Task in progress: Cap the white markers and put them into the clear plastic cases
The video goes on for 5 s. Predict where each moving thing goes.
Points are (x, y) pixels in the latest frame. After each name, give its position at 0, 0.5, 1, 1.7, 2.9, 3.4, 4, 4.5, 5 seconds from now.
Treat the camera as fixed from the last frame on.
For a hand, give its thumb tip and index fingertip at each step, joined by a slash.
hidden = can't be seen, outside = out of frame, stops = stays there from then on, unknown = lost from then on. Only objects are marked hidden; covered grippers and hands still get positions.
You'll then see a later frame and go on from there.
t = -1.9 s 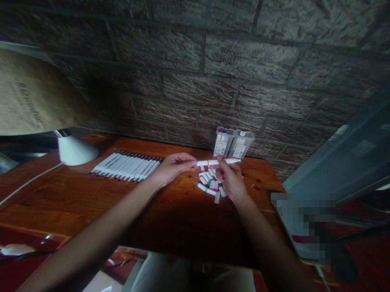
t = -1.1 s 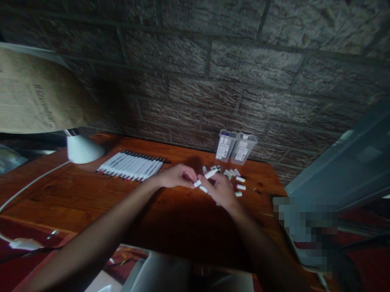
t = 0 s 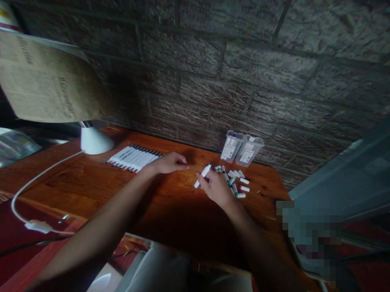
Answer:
white marker with teal ends: (204, 174) (215, 171) (219, 163) (210, 150) (212, 164) (219, 182) (217, 185) (219, 176) (211, 170)
white cap with teal end: (197, 184) (203, 176) hidden hidden hidden hidden hidden hidden hidden
white cap with teal end: hidden hidden hidden (214, 188) (228, 163) (238, 187) (233, 191) (237, 181) hidden
left hand: (190, 170)/(187, 171) (200, 164)/(199, 169) (205, 165)/(203, 173) (199, 156)/(198, 157) (203, 169)/(206, 166) (212, 177)/(211, 183) (211, 182)/(211, 185) (212, 176)/(212, 177) (208, 174)/(210, 170)
right hand: (198, 174)/(201, 182) (211, 169)/(210, 176) (213, 171)/(211, 170) (215, 191)/(212, 188) (233, 162)/(233, 166) (254, 153)/(232, 159) (246, 157)/(230, 172) (256, 155)/(237, 165) (228, 162)/(227, 180)

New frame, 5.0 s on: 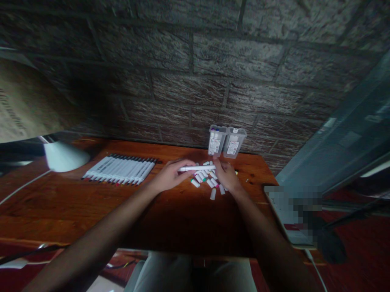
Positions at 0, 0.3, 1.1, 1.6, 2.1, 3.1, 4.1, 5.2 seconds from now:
white marker with teal ends: (197, 168) (196, 167) (195, 168) (207, 183) (205, 185) (202, 161) (184, 179) (200, 169)
left hand: (194, 173)/(196, 168) (193, 173)/(196, 170) (193, 170)/(192, 176) (204, 186)/(206, 189) (203, 189)/(208, 187) (187, 159)/(189, 161) (184, 154)/(189, 160) (182, 154)/(183, 160)
right hand: (213, 157)/(214, 175) (209, 160)/(209, 172) (207, 166)/(204, 163) (227, 150)/(210, 162) (222, 153)/(211, 172) (219, 156)/(221, 171) (186, 201)/(188, 203) (194, 172)/(196, 168)

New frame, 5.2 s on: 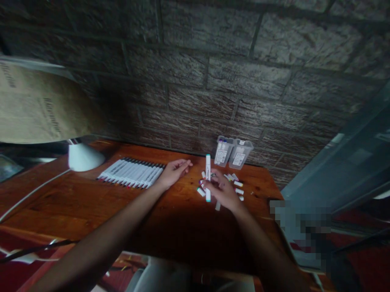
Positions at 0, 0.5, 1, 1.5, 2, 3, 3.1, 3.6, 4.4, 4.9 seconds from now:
white marker with teal ends: (208, 178) (251, 135) (225, 138) hidden hidden hidden hidden hidden hidden hidden
white marker with grey band: hidden hidden hidden (148, 175) (162, 175) (200, 177) (199, 171) (202, 170) stops
left hand: (191, 162)/(191, 168) (192, 165)/(193, 171) (187, 159)/(182, 177) (190, 162)/(183, 177) (177, 166)/(173, 165) (195, 167)/(193, 158) (193, 164)/(189, 155) (196, 168)/(195, 161) (199, 173)/(198, 169) (194, 165)/(195, 163)
right hand: (202, 180)/(204, 176) (244, 136)/(243, 139) (225, 139)/(227, 131) (225, 141)/(224, 142) (227, 166)/(228, 179) (205, 176)/(205, 188) (198, 181)/(198, 190) (196, 185)/(197, 190) (195, 185)/(202, 188) (204, 174)/(198, 185)

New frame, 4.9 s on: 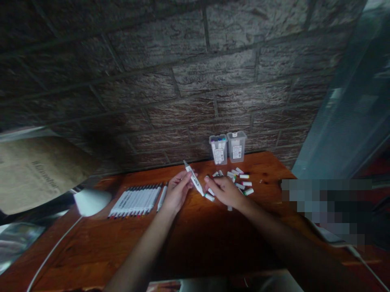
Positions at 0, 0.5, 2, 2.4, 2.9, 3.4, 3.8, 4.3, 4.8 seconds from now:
white marker with grey band: (194, 179) (198, 181) (198, 183) (202, 189) (205, 187) (207, 187) (209, 185) (211, 183) (211, 181)
left hand: (192, 175)/(193, 172) (198, 178)/(199, 173) (198, 178)/(200, 175) (206, 183)/(209, 181) (207, 185)/(211, 186) (207, 185)/(210, 189) (208, 188)/(210, 191) stops
right hand: (205, 180)/(204, 193) (202, 187)/(210, 199) (204, 187)/(208, 197) (208, 176)/(209, 180) (207, 177)/(209, 183) (210, 176)/(209, 177) (212, 173)/(212, 176) (214, 171)/(216, 177) (214, 171)/(217, 177)

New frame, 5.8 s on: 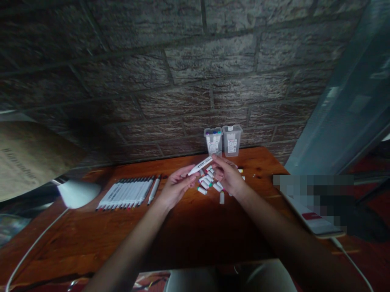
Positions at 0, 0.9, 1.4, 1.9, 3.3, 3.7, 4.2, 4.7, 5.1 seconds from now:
white marker with grey band: (201, 165) (192, 168) (194, 172) (192, 170) (193, 173) (192, 173) (191, 173) (191, 173) (196, 164)
left hand: (196, 179)/(195, 166) (188, 178)/(189, 166) (190, 182)/(190, 168) (187, 179)/(190, 168) (184, 179)/(188, 165) (183, 177)/(185, 169) (182, 177)/(185, 170) (183, 177)/(186, 167) (191, 176)/(197, 166)
right hand: (213, 156)/(214, 162) (204, 166)/(205, 167) (205, 167)/(202, 164) (205, 169)/(201, 161) (201, 178)/(195, 161) (198, 183)/(195, 171) (198, 183)/(194, 170) (198, 180)/(194, 169) (205, 167)/(203, 159)

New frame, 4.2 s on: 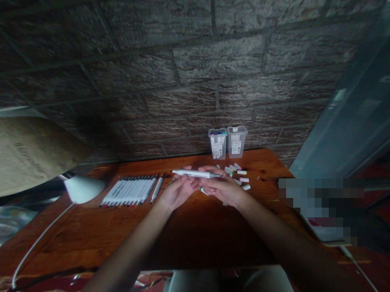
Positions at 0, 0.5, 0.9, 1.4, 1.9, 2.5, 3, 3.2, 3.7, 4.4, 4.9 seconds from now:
white marker with grey band: (196, 174) (195, 174) (201, 164) (213, 158) (214, 160) (218, 158) (218, 164) (219, 163) (228, 164) (224, 169) (219, 173)
white marker cap: hidden hidden hidden hidden hidden (203, 174) (203, 175) (203, 175) (201, 175) (196, 174) (194, 176)
left hand: (186, 177)/(189, 170) (187, 177)/(190, 167) (195, 176)/(200, 166) (205, 190)/(209, 187) (207, 193)/(213, 188) (202, 180)/(206, 172) (203, 181)/(206, 174) (204, 182)/(206, 174) (203, 180)/(202, 175) (201, 177)/(199, 174) (200, 177)/(196, 177)
right hand: (202, 183)/(198, 171) (203, 180)/(198, 169) (210, 167)/(208, 160) (225, 152)/(223, 157) (223, 153)/(221, 158) (226, 152)/(221, 155) (224, 151)/(217, 151) (224, 154)/(221, 149) (219, 156)/(220, 155) (208, 166)/(206, 168) (202, 177)/(202, 172)

